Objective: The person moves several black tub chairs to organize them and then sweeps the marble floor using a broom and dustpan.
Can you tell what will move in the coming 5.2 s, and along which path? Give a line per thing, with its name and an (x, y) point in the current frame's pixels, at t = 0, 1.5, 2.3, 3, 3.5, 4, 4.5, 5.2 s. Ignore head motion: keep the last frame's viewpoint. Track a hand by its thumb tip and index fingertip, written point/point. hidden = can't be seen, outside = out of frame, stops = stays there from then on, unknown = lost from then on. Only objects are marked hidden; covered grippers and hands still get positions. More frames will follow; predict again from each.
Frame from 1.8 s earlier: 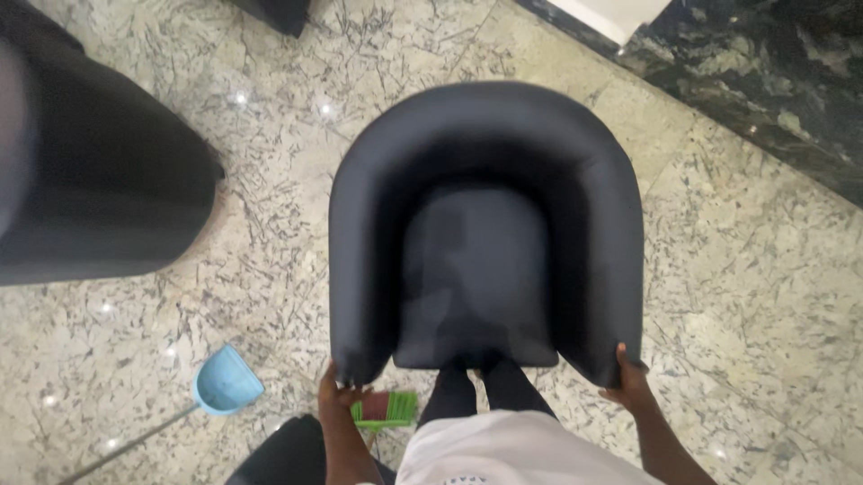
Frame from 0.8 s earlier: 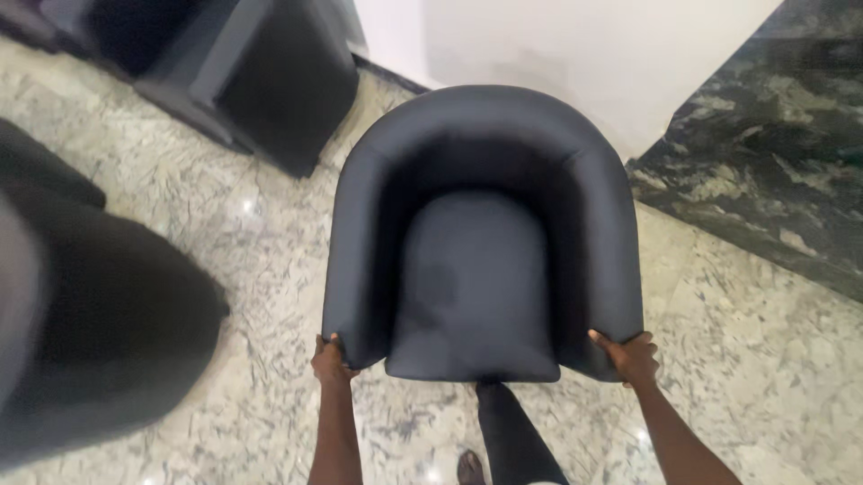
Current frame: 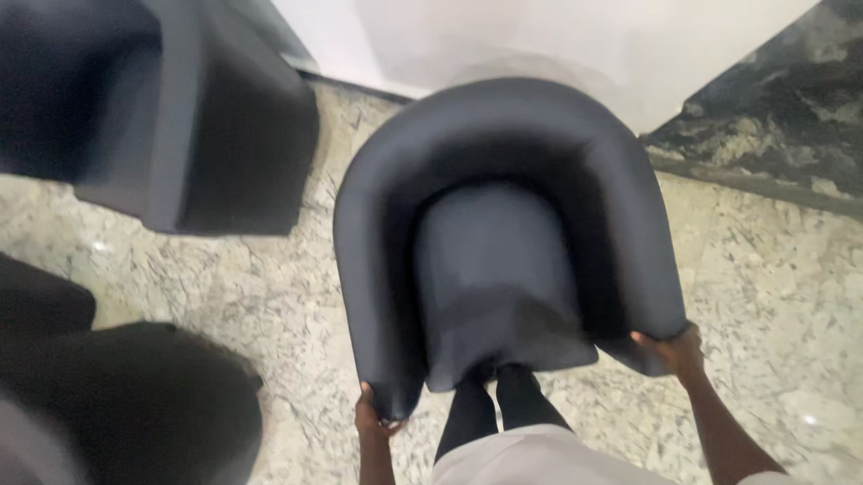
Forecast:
black tub chair: (504, 245) (476, 189) (473, 170) (476, 180) (471, 166) stops
black tub chair: (155, 119) (155, 119) (155, 119) (155, 119) (155, 119) (155, 119) (155, 119) (81, 72)
left hand: (361, 372)/(377, 382) (312, 241)/(307, 249) (336, 257)/(288, 236) (305, 252)/(284, 234) (350, 328)/(341, 312) (266, 419)/(263, 422) (143, 358)/(131, 350) (59, 223)/(51, 211)
right hand: (626, 333)/(686, 320) (558, 276)/(621, 289) (550, 290)/(598, 301) (536, 290)/(578, 285) (397, 312)/(399, 274) (326, 265)/(330, 252) (175, 263)/(188, 230) (149, 182)/(176, 133)

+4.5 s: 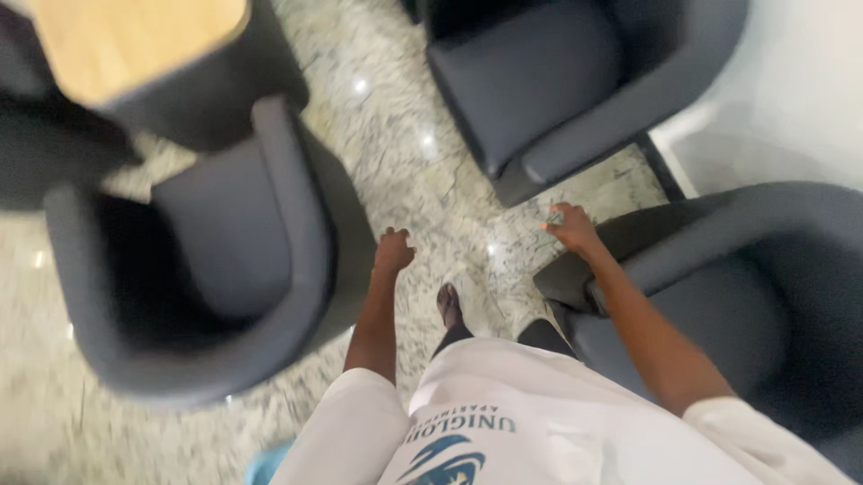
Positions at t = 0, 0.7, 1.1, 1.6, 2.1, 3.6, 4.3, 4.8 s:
black tub chair: (580, 84) (573, 62) (560, 74) (535, 88) (579, 41) stops
black tub chair: (209, 256) (209, 256) (209, 256) (209, 256) (209, 256) (234, 262) (173, 302) (161, 297)
left hand: (415, 250)/(407, 234) (433, 89)/(430, 72) (445, 12)/outside (441, 14)/outside (412, 190)/(445, 223) (311, 209)/(271, 247) (236, 247)/(197, 287) (230, 249)/(189, 288)
right hand: (534, 225)/(550, 202) (533, 129)/(590, 115) (547, 144)/(587, 121) (511, 161)/(554, 150) (390, 253)/(402, 288) (295, 130)/(243, 151) (217, 170)/(165, 193) (211, 170)/(162, 193)

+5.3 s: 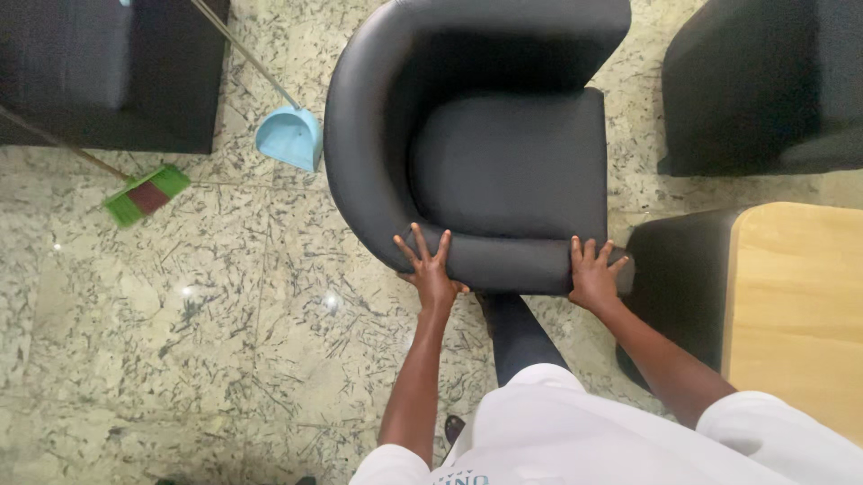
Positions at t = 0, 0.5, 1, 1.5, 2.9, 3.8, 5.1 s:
black tub chair: (479, 148) (484, 112) (488, 103) (386, 89) stops
left hand: (469, 289)/(449, 232) (452, 232)/(438, 172) (453, 295)/(429, 267) outside outside outside outside
right hand: (572, 292)/(575, 235) (559, 242)/(566, 181) (550, 257)/(556, 188) (417, 449)/(349, 434) outside outside outside

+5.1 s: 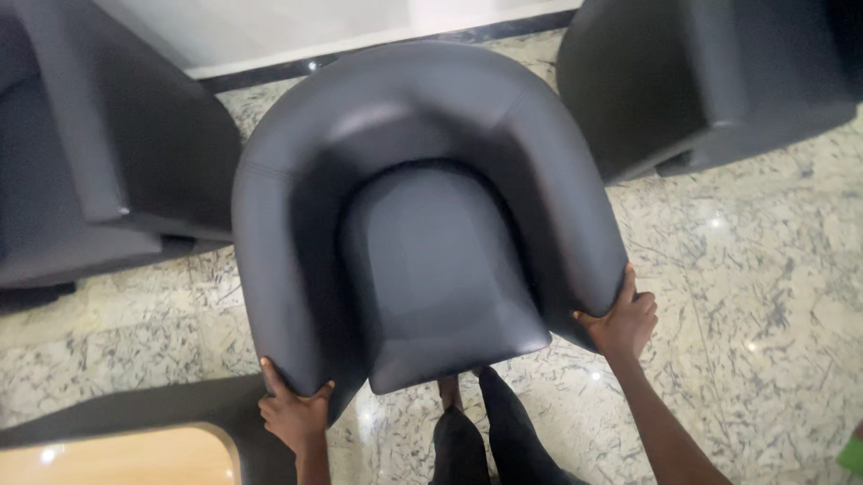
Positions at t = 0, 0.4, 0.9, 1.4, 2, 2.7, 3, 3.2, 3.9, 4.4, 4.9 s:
black tub chair: (429, 229) (422, 241) (398, 253) (397, 296) stops
green broom with wooden handle: (852, 451) (852, 451) (852, 451) (852, 451) (852, 451) (852, 451) outside outside outside outside outside
left hand: (334, 387)/(261, 361) (319, 398)/(249, 367) (428, 385)/(418, 339) (699, 410)/(717, 375) outside outside outside outside outside outside outside
right hand: (577, 315)/(635, 267) (569, 347)/(633, 308) (571, 379)/(630, 330) (756, 481)/(789, 463) outside outside outside outside unknown

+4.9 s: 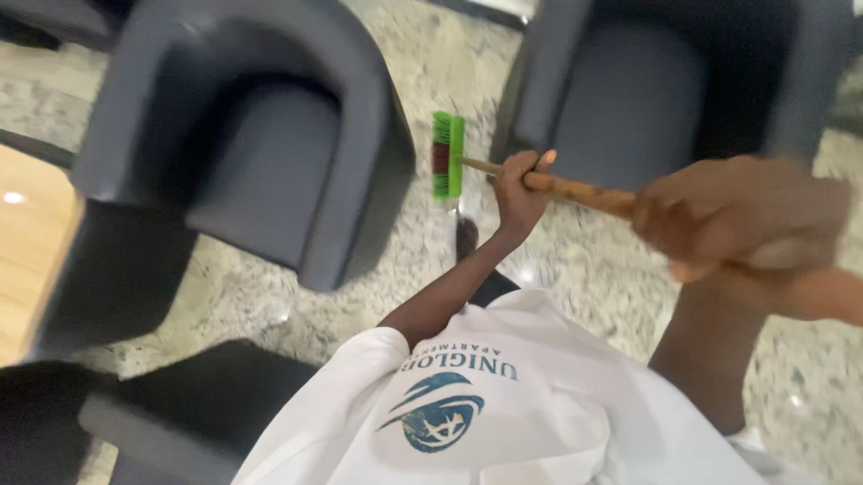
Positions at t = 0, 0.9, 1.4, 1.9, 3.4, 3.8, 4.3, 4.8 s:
green broom with wooden handle: (566, 189) outside outside outside outside outside outside outside
left hand: (554, 154)/(532, 177) outside outside outside outside outside outside outside
right hand: (844, 296)/(693, 276) outside outside outside outside outside outside outside

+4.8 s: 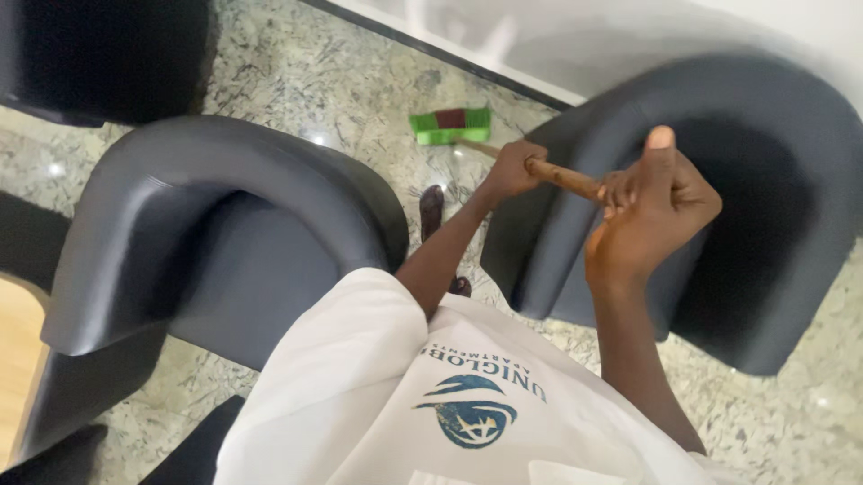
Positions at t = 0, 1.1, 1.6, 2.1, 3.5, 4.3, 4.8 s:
green broom with wooden handle: (537, 167) (510, 335) (394, 218) (432, 235) outside outside outside
left hand: (545, 171)/(532, 165) (541, 301)/(527, 310) (435, 181)/(427, 192) (465, 198)/(447, 205) (564, 434)/(557, 443) outside (504, 436)/(502, 442)
right hand: (669, 138)/(636, 209) (585, 372)/(569, 415) (399, 277)/(408, 279) (463, 277)/(478, 308) outside outside outside

